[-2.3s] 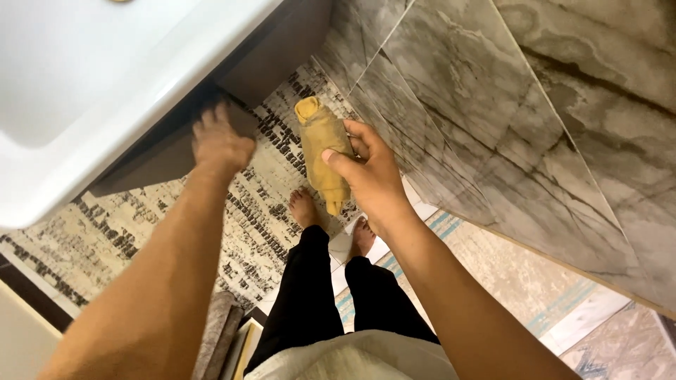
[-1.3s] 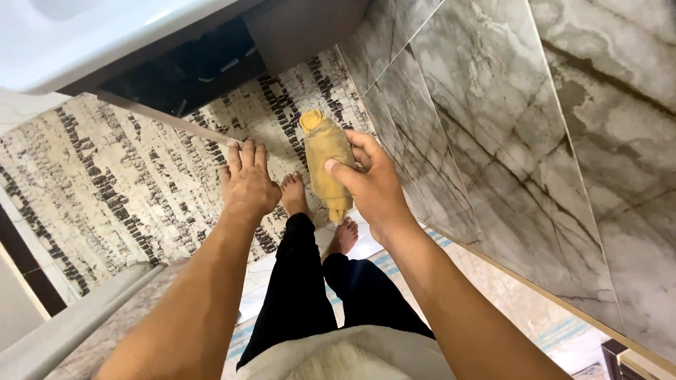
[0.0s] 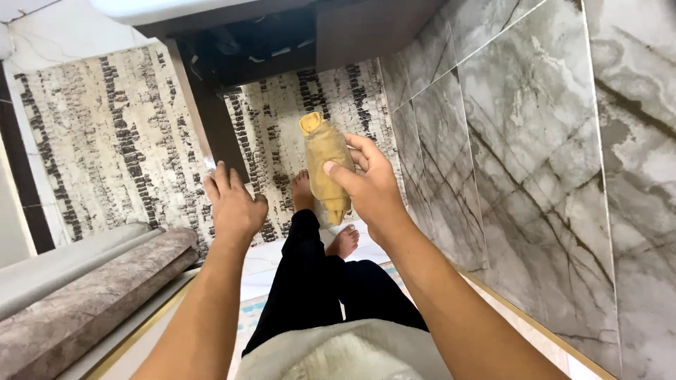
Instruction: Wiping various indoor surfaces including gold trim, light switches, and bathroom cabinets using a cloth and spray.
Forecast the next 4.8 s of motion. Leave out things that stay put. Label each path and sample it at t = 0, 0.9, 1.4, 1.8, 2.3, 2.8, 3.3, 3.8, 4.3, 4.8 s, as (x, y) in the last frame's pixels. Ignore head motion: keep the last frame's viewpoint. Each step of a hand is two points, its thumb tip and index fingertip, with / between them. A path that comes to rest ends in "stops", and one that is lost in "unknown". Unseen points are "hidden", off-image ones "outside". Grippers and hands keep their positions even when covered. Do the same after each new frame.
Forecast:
rolled yellow cloth: (325, 167) (297, 179) (246, 180) (231, 199) (244, 217) (188, 138) (190, 118) (207, 128) (250, 211) (232, 159)
dark brown wooden cabinet door: (209, 121) (220, 123) (223, 128) (223, 128) (223, 128) (223, 128) (223, 128) (219, 180) (218, 163) (215, 188)
left hand: (262, 197)/(230, 170) (213, 185)/(207, 169) (199, 185)/(209, 164) (222, 180)/(235, 163) (246, 220)/(250, 174) (187, 144)/(190, 107) (174, 128)/(192, 94) (190, 142)/(209, 109) (228, 219)/(254, 192) (209, 170)/(240, 139)
right hand: (329, 165)/(338, 136) (294, 179)/(306, 151) (243, 179)/(266, 155) (227, 204)/(257, 182) (270, 244)/(283, 220) (265, 261)/(276, 247) (232, 262)/(256, 267) (225, 247)/(248, 242) (222, 248)/(247, 232) (222, 249)/(250, 239)

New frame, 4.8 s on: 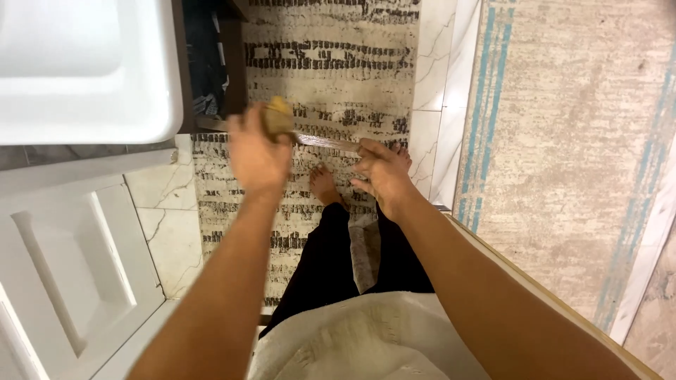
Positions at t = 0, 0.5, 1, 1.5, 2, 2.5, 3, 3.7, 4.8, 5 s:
rolled yellow cloth: (277, 118) (230, 120) (344, 137) (353, 171) (355, 172) (352, 182) (335, 174) (328, 144) (293, 60) (286, 53)
dark brown wooden cabinet door: (296, 137) (291, 138) (277, 138) (253, 155) (253, 155) (253, 155) (253, 155) (228, 114) (76, 55) (63, 13)
left hand: (279, 144)/(260, 102) (235, 139)/(215, 101) (338, 146)/(331, 111) (343, 143)/(348, 131) (293, 160)/(298, 137) (267, 161)/(263, 134) (263, 152)/(263, 122) (234, 80)/(231, 39) (154, 32)/outside (145, 14)/outside
right hand: (357, 164)/(361, 142) (357, 160)/(363, 143) (354, 160)/(355, 142) (349, 158)/(360, 144) (344, 177)/(370, 153) (343, 186)/(368, 163) (326, 185)/(358, 146) (344, 142)/(349, 118) (278, 56)/(342, 25) (268, 43)/(324, 17)

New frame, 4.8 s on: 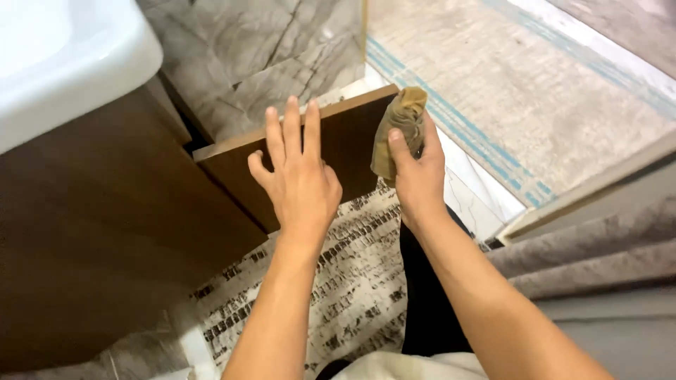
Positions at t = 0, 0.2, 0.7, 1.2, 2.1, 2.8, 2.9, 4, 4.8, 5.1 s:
rolled yellow cloth: (397, 132) (389, 134) (371, 113) (255, 103) (309, 85) (287, 32) (276, 35) (119, 50) outside (62, 45)
dark brown wooden cabinet door: (333, 153) (319, 147) (309, 133) (308, 98) (271, 109) (280, 106) (281, 109) (317, 112) stops
left hand: (316, 165)/(314, 98) (300, 166)/(292, 100) (280, 158)/(273, 92) (228, 132)/(220, 83) (169, 127)/(153, 70) (184, 116)/(166, 58) (183, 119)/(166, 62) (67, 172)/(48, 134) outside (57, 97)/(41, 62)
right hand: (395, 128)/(412, 103) (383, 129)/(398, 108) (360, 120)/(389, 104) (245, 124)/(267, 88) (317, 84)/(324, 77) (278, 39)/(313, 16) (268, 41)/(293, 13) (100, 53)/(132, 40) outside (71, 69)/(79, 42)

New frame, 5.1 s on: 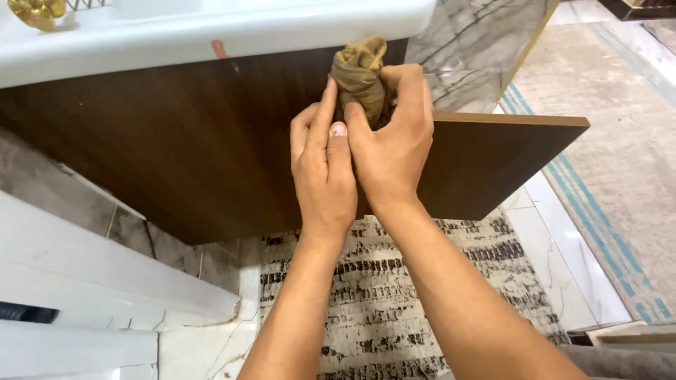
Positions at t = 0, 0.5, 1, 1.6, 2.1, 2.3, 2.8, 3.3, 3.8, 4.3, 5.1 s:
rolled yellow cloth: (359, 76) (289, 87) (47, 123) outside (127, 267) (160, 264) (185, 250) (131, 168) (360, 102) (404, 165) (140, 263)
left hand: (332, 127)/(328, 85) (259, 137)/(256, 104) (74, 191)/(41, 142) outside (132, 267)/(133, 265) (143, 264)/(154, 252) (169, 248)/(170, 248) (160, 171)/(86, 163) (365, 123)/(305, 86) (393, 180)/(383, 154) (181, 254)/(130, 257)
right hand: (350, 100)/(378, 78) (266, 100)/(303, 78) (73, 154)/(71, 105) (10, 245)/outside (165, 290)/(128, 262) (189, 294)/(161, 270) (244, 252)/(228, 228) (264, 185)/(251, 154) (373, 137)/(389, 104) (401, 183)/(429, 162) (183, 283)/(172, 248)

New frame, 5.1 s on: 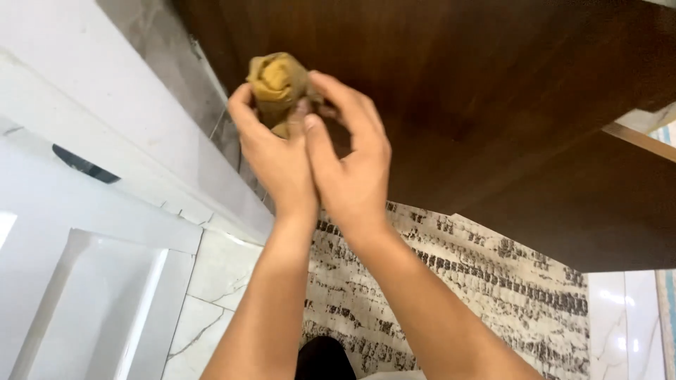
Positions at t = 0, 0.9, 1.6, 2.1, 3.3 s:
rolled yellow cloth: (279, 91) (284, 183) (349, 191) (428, 148) (280, 178)
left hand: (304, 104)/(263, 86) (283, 176)/(288, 175) (361, 188)/(345, 188) (432, 152)/(409, 140) (289, 185)/(261, 175)
right hand: (318, 121)/(324, 80) (372, 209)/(369, 193) (399, 216)/(403, 199) (457, 176)/(486, 151) (341, 238)/(337, 215)

